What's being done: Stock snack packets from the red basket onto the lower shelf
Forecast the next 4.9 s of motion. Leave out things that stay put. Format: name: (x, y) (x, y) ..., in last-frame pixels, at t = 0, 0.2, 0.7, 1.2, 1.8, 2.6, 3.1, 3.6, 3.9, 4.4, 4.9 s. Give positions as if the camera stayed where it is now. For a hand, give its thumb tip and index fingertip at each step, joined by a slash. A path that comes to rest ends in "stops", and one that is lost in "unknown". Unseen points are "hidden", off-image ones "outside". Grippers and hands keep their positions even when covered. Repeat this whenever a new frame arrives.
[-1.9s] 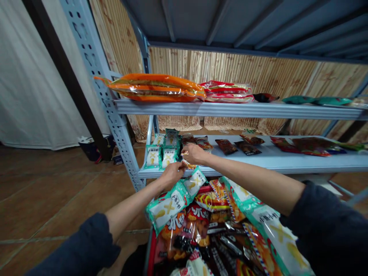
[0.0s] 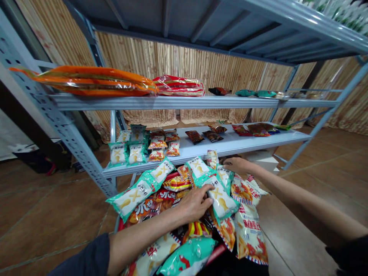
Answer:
small teal and white snack packet: (224, 178) (223, 174) (223, 159) (218, 149) (186, 177) (160, 179) (157, 183) (162, 184) (163, 183) (156, 179) (156, 180)
left hand: (212, 200)/(216, 190) (210, 197)/(213, 191) (208, 196)/(212, 191) (208, 195)/(212, 184) (171, 168)/(177, 170) (157, 163)/(158, 165) (155, 163)/(154, 164) (156, 162)/(159, 164) (161, 169)/(164, 168) (155, 165)/(155, 166) (155, 166)/(154, 168)
right hand: (224, 167)/(224, 166) (221, 164)/(221, 165) (226, 144)/(228, 143) (225, 135)/(227, 134) (191, 155)/(195, 155) (172, 165)/(174, 165) (168, 169)/(172, 170) (170, 166)/(173, 169) (171, 165)/(173, 168) (165, 183)/(167, 176) (165, 189)/(168, 178)

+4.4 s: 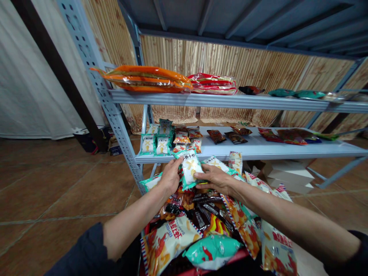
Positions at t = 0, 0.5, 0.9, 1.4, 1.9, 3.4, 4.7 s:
small teal and white snack packet: (190, 169) (190, 170) (188, 170) (188, 172) (189, 175) (190, 182) (190, 177)
left hand: (185, 157)/(184, 158) (185, 158)/(183, 159) (183, 159)/(181, 160) (180, 161)/(181, 161) (179, 163)/(181, 164) (179, 167)/(181, 169) unknown
right hand: (195, 174)/(195, 169) (194, 181)/(195, 171) (194, 181)/(193, 171) (197, 181)/(194, 176) (196, 189)/(194, 180) (198, 197)/(202, 194) (197, 187)/(201, 184)

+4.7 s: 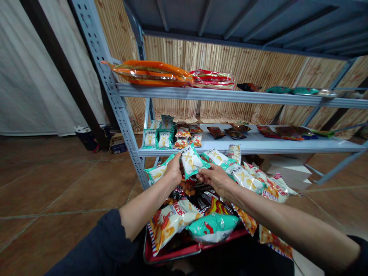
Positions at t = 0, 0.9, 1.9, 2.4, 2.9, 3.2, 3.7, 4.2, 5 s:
small teal and white snack packet: (191, 162) (191, 160) (196, 168) (203, 168) (200, 167) (202, 168) (203, 166) (199, 164) (193, 157)
right hand: (198, 170)/(201, 168) (201, 178)/(197, 178) (204, 149)/(203, 146) (206, 149)/(207, 152) (202, 148)/(202, 152) (203, 148)/(203, 153) (203, 147)/(203, 151) (202, 146)/(202, 150) (202, 144)/(202, 146)

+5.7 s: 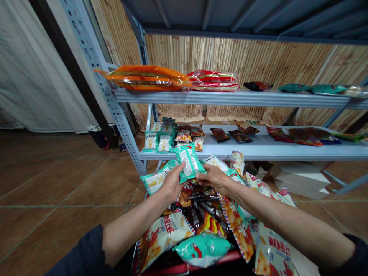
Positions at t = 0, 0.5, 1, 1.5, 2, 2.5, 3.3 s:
small teal and white snack packet: (189, 162) (190, 163) (188, 162) (188, 160) (194, 157) (194, 158) (180, 153)
left hand: (187, 163)/(188, 164) (188, 163)/(190, 164) (187, 161)/(187, 161) (184, 160)/(186, 162) (184, 162)/(189, 160) (187, 163)/(188, 163) (177, 159)/(175, 156)
right hand: (195, 176)/(198, 171) (196, 178)/(198, 173) (200, 175)/(200, 163) (191, 180)/(193, 160) (196, 172)/(198, 159) (202, 166)/(202, 163) (183, 155)/(183, 155)

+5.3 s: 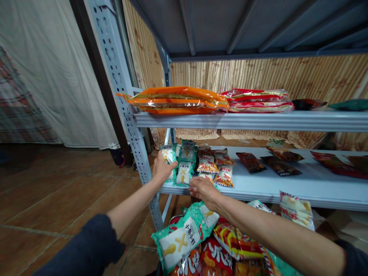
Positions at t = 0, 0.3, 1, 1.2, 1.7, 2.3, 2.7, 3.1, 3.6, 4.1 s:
small teal and white snack packet: (168, 158) (170, 155) (175, 150) stops
right hand: (190, 180)/(191, 181) (196, 186)/(197, 183) (197, 178)/(193, 173) (193, 163)/(189, 155) (185, 159)/(184, 154) (184, 161)/(184, 153) (185, 162)/(184, 154) (184, 164)/(183, 156) (178, 170)/(179, 157) (179, 170)/(177, 159)

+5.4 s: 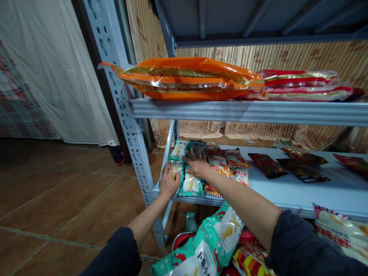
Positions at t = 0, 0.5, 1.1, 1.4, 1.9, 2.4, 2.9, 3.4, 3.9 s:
small teal and white snack packet: (197, 149) (197, 149) (197, 149) (197, 149) (197, 149) (195, 151) (193, 153) (197, 157) (197, 157)
left hand: (177, 172)/(174, 161) (181, 169)/(176, 158) (187, 173)/(181, 159) (187, 173)/(181, 160) (185, 172)/(181, 160) (185, 173)/(180, 161) (184, 172)/(180, 162) stops
right hand: (186, 172)/(182, 158) (186, 170)/(183, 157) (186, 168)/(184, 156) (187, 169)/(184, 159) (192, 179)/(186, 163) unknown

